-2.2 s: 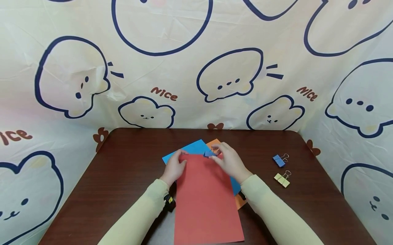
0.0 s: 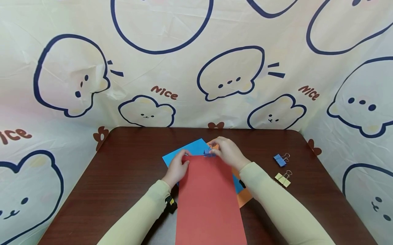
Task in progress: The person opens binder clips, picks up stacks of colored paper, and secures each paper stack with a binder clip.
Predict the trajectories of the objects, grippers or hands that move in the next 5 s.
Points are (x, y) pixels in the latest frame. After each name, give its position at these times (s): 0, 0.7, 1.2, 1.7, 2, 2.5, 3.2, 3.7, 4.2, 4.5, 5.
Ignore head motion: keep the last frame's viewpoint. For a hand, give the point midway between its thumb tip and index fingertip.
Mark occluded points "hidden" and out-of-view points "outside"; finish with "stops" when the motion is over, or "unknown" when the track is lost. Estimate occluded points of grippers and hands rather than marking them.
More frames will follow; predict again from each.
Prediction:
red paper stack: (208, 197) (208, 196) (209, 196) (209, 197) (208, 196) (208, 196) (203, 194) (195, 189) (188, 190) (184, 191) (181, 192)
blue binder clip: (209, 154) (208, 156) (208, 157) (209, 157) (209, 158) (210, 157) (208, 156) (197, 151) (189, 152) (185, 153) (182, 154)
left hand: (187, 159) (187, 158) (187, 158) (187, 158) (187, 157) (186, 164) (182, 161) (172, 158) (164, 159) (160, 160) (156, 161)
right hand: (206, 149) (204, 151) (204, 154) (204, 154) (205, 153) (206, 153) (213, 155) (217, 184) (218, 187) stops

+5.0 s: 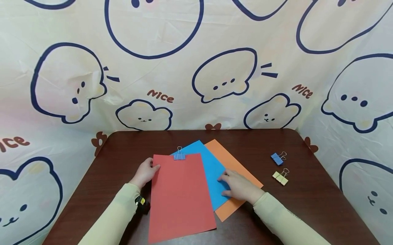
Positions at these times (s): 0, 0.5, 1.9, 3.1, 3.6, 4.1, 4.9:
red paper stack: (180, 194) (180, 194) (180, 194) (179, 193) (178, 190) (176, 186) (176, 184)
left hand: (154, 164) (154, 169) (181, 199) (180, 196) (178, 193) (177, 191) (176, 188)

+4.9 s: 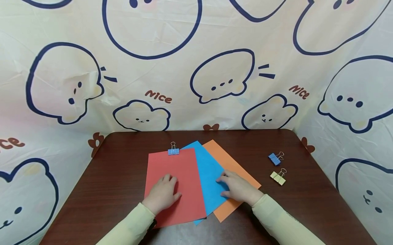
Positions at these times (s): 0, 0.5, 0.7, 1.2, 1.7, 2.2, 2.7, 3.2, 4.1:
red paper stack: (174, 185) (173, 184) (173, 183) (172, 182) (172, 182) (170, 180) (169, 178) (167, 175) (162, 173)
blue binder clip: (174, 151) (173, 151) (172, 150) (171, 149) (171, 149) (170, 147) (167, 147) (164, 145) (159, 144)
left hand: (175, 189) (174, 188) (173, 188) (173, 187) (173, 186) (172, 184) (170, 182) (168, 180) (163, 176)

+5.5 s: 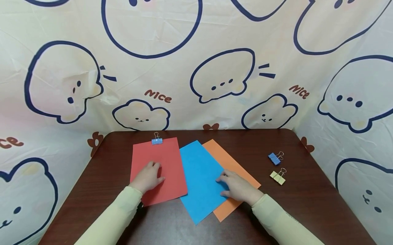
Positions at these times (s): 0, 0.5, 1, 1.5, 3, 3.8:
red paper stack: (158, 170) (155, 168) (150, 166) (148, 165) (147, 164) (137, 161)
blue binder clip: (157, 141) (156, 140) (153, 138) (152, 138) (150, 137) (141, 133)
left hand: (158, 173) (155, 171) (153, 170) (150, 169) (158, 183) (149, 175)

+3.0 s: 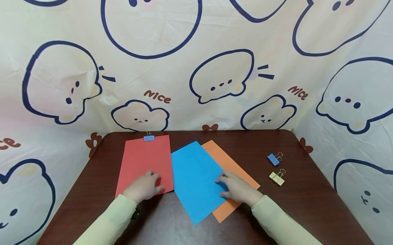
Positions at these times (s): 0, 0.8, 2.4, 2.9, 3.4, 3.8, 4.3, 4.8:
red paper stack: (146, 165) (136, 162) (125, 161) (125, 161) (124, 161) stops
blue binder clip: (149, 138) (139, 134) (130, 134) stops
left hand: (158, 184) (148, 176) (138, 175) (137, 176) (137, 175) (137, 175) (137, 175) (132, 176)

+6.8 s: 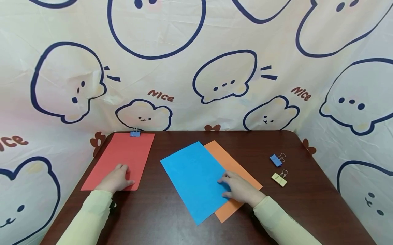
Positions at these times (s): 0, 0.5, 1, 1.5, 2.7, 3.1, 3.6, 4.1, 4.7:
left hand: (127, 178) (126, 179) (126, 179) (129, 176) (187, 196) (187, 199) stops
right hand: (216, 189) (216, 189) (216, 189) (216, 188) (216, 189) (216, 189) (215, 189) (217, 196) (217, 201)

